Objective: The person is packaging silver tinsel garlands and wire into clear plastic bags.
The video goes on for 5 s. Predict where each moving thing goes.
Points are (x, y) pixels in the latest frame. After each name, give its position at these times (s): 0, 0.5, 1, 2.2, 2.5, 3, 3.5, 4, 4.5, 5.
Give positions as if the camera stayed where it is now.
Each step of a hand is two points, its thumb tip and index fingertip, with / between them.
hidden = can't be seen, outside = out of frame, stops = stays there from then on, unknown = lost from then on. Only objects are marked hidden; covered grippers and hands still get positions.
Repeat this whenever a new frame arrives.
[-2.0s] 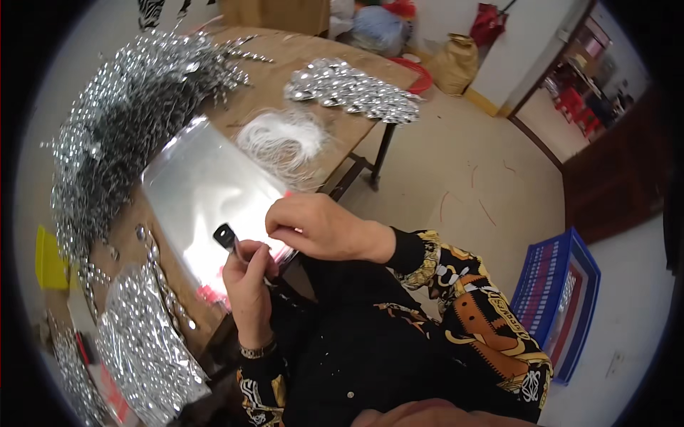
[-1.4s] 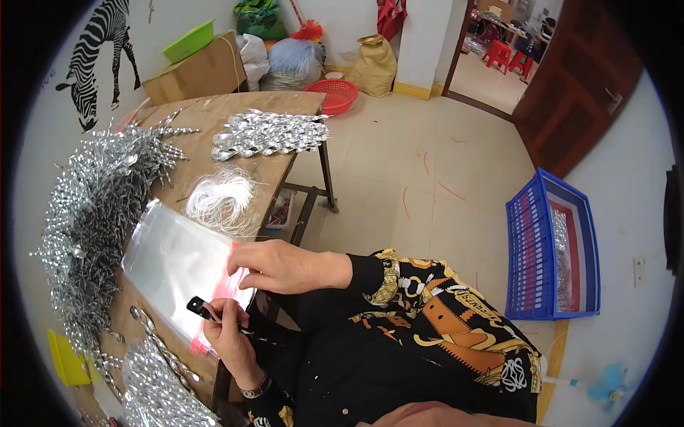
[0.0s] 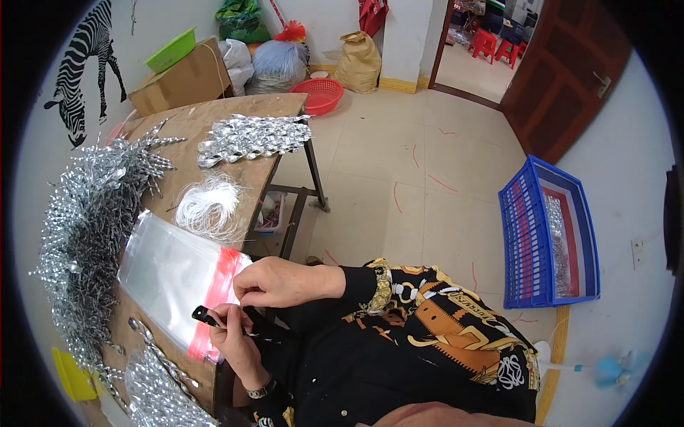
twisted silver tinsel strip: (242, 331) (241, 323) (246, 312) (234, 291) (240, 290) (243, 289) (248, 294) (253, 292) (255, 292) (261, 304)
thin white string: hidden hidden hidden (235, 291) (236, 292) (237, 292) (241, 289) (245, 287) (249, 284) (248, 281)
left hand: (230, 306)/(234, 307) (213, 315)/(224, 296) (228, 297)/(234, 290) (232, 300)/(241, 286) (238, 298)/(243, 284) (243, 299)/(246, 285) (252, 299)/(250, 285) (256, 299)/(257, 289) (255, 302)/(249, 295) (239, 306)/(236, 306)
right hand: (248, 302)/(250, 295) (243, 285)/(248, 279) (249, 272)/(248, 272) (243, 286)/(244, 286) (243, 288)/(244, 288) (243, 288)/(243, 288) (246, 288)/(246, 287) (251, 286)/(244, 276) (258, 283)/(255, 281) (261, 283)/(258, 281)

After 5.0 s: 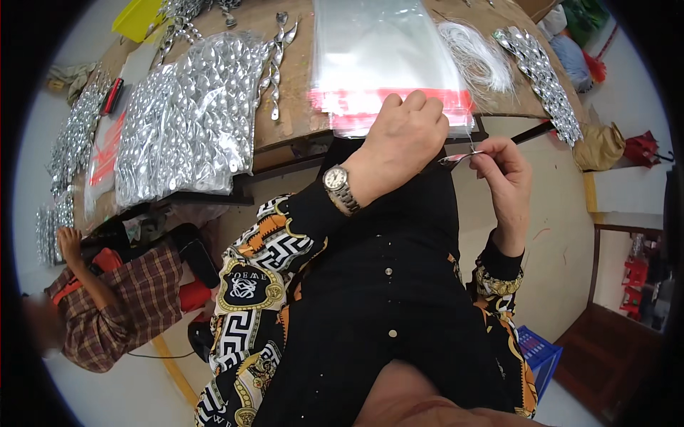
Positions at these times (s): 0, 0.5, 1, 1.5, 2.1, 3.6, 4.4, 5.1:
twisted silver tinsel strip: (449, 161) (450, 159) (448, 153) (446, 155) (438, 152) (417, 120) (408, 139) (407, 140)
thin white string: (470, 139) (471, 138) (459, 141) (459, 141) (451, 123) (434, 88) (429, 91) (435, 99)
left hand: (429, 134)/(428, 131) (436, 133)/(438, 128) (447, 140)/(449, 136) (451, 140)/(455, 142) (430, 104)/(437, 105) (401, 52)/(408, 54) (423, 87)/(423, 78) (428, 100)/(427, 105)
right hand: (476, 155)/(476, 151) (477, 154)/(479, 149) (464, 150)/(466, 149) (461, 150)/(464, 148) (467, 148)/(469, 133) (465, 95)/(463, 90) (439, 102)/(432, 93) (446, 98)/(442, 91)

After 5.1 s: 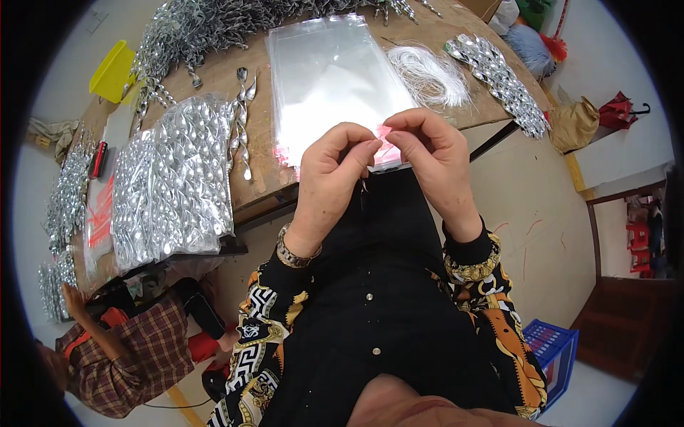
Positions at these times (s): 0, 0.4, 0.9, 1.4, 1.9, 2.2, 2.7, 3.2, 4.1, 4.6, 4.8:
thin white string: (383, 139) (382, 132) (386, 142) (380, 143) (381, 145) (384, 144) (384, 145) (381, 150) stops
right hand: (393, 135)/(389, 129) (403, 131)/(403, 130) (399, 142)/(401, 140) (391, 149)/(393, 146) (392, 149)/(395, 147) (393, 149)/(396, 147) (391, 150)/(396, 143) (390, 153)/(391, 148) (391, 157)/(393, 153) stops

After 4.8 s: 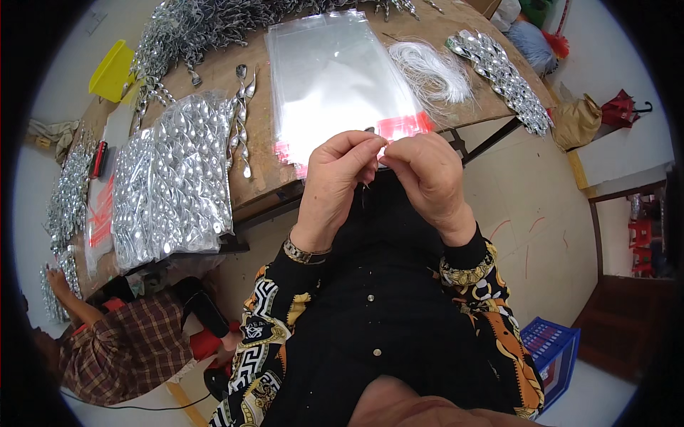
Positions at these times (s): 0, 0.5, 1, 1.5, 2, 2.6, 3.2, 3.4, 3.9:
thin white string: (383, 151) (383, 151) (392, 144) (398, 133) (404, 125) (407, 105) (411, 96) (398, 106) (395, 128)
left hand: (373, 142)/(381, 139) (374, 142)/(382, 139) (377, 145)/(381, 143) (387, 140)/(392, 132) (395, 132)/(400, 121) (382, 115)/(392, 115) (389, 121)/(397, 121) (383, 123)/(392, 121) (391, 135)/(398, 129)
right hand: (391, 158)/(393, 152) (390, 158)/(392, 153) (406, 147)/(402, 131) (413, 132)/(408, 118) (422, 121)/(425, 114) (437, 92)/(435, 95) (431, 112)/(429, 114) (417, 132)/(417, 134) (416, 156)/(414, 152)

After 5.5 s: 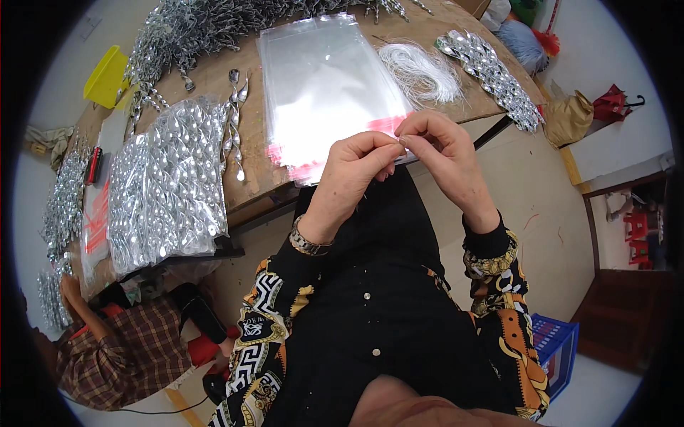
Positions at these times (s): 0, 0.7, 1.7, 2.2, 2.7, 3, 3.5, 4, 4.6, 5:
thin white string: (400, 141) (398, 140) (396, 143) (397, 141) (396, 141) (405, 143) (419, 134) (424, 146) (417, 139) (414, 137)
left hand: (395, 149)/(403, 151) (389, 142)/(397, 144) (390, 149)/(399, 149) (391, 148)/(398, 148) (388, 144)/(398, 150) (393, 147)/(401, 151) (380, 146)/(386, 156) (403, 161)/(405, 169) (375, 147)/(381, 154) (364, 141)/(369, 149)
right hand: (409, 139)/(407, 139) (413, 143)/(411, 139) (410, 144)/(410, 139) (410, 145)/(410, 141) (408, 144)/(406, 141) (416, 135)/(406, 133) (461, 112)/(457, 111) (449, 114)/(447, 104) (455, 111)/(448, 104) (457, 116)/(444, 107)

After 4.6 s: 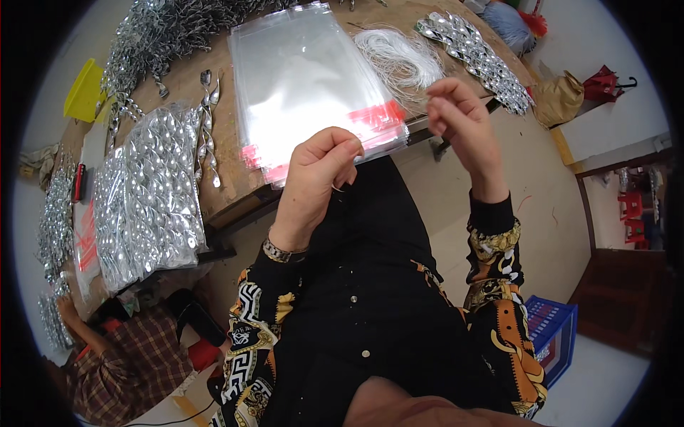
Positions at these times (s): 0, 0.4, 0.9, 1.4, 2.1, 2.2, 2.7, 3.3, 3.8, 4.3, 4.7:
twisted silver tinsel strip: (341, 192) (335, 191) (343, 193) (337, 192) (349, 183) (350, 182) (429, 126) (494, 35) (478, 42) hidden hidden
thin white string: (398, 130) (394, 129) (377, 144) (389, 132) (352, 124) (348, 98) hidden hidden hidden hidden hidden
left hand: (352, 143)/(359, 150) (339, 137)/(346, 146) (356, 143)/(363, 149) (343, 141)/(351, 148) (330, 114)/(341, 120) (321, 100)/(334, 107) (319, 81)/(327, 61) (331, 120)/(345, 114) (337, 126)/(349, 122) (333, 130)/(345, 126) (301, 145)/(313, 138)
right hand: (439, 98)/(431, 90) (441, 103)/(426, 94) (404, 141)/(400, 135) (430, 117)/(432, 120) (370, 172)/(364, 154) (360, 186)/(353, 167) (444, 140)/(444, 136) (507, 53)/(510, 55) (488, 54)/(492, 54) (416, 39)/(417, 36) (258, 102)/(248, 99)

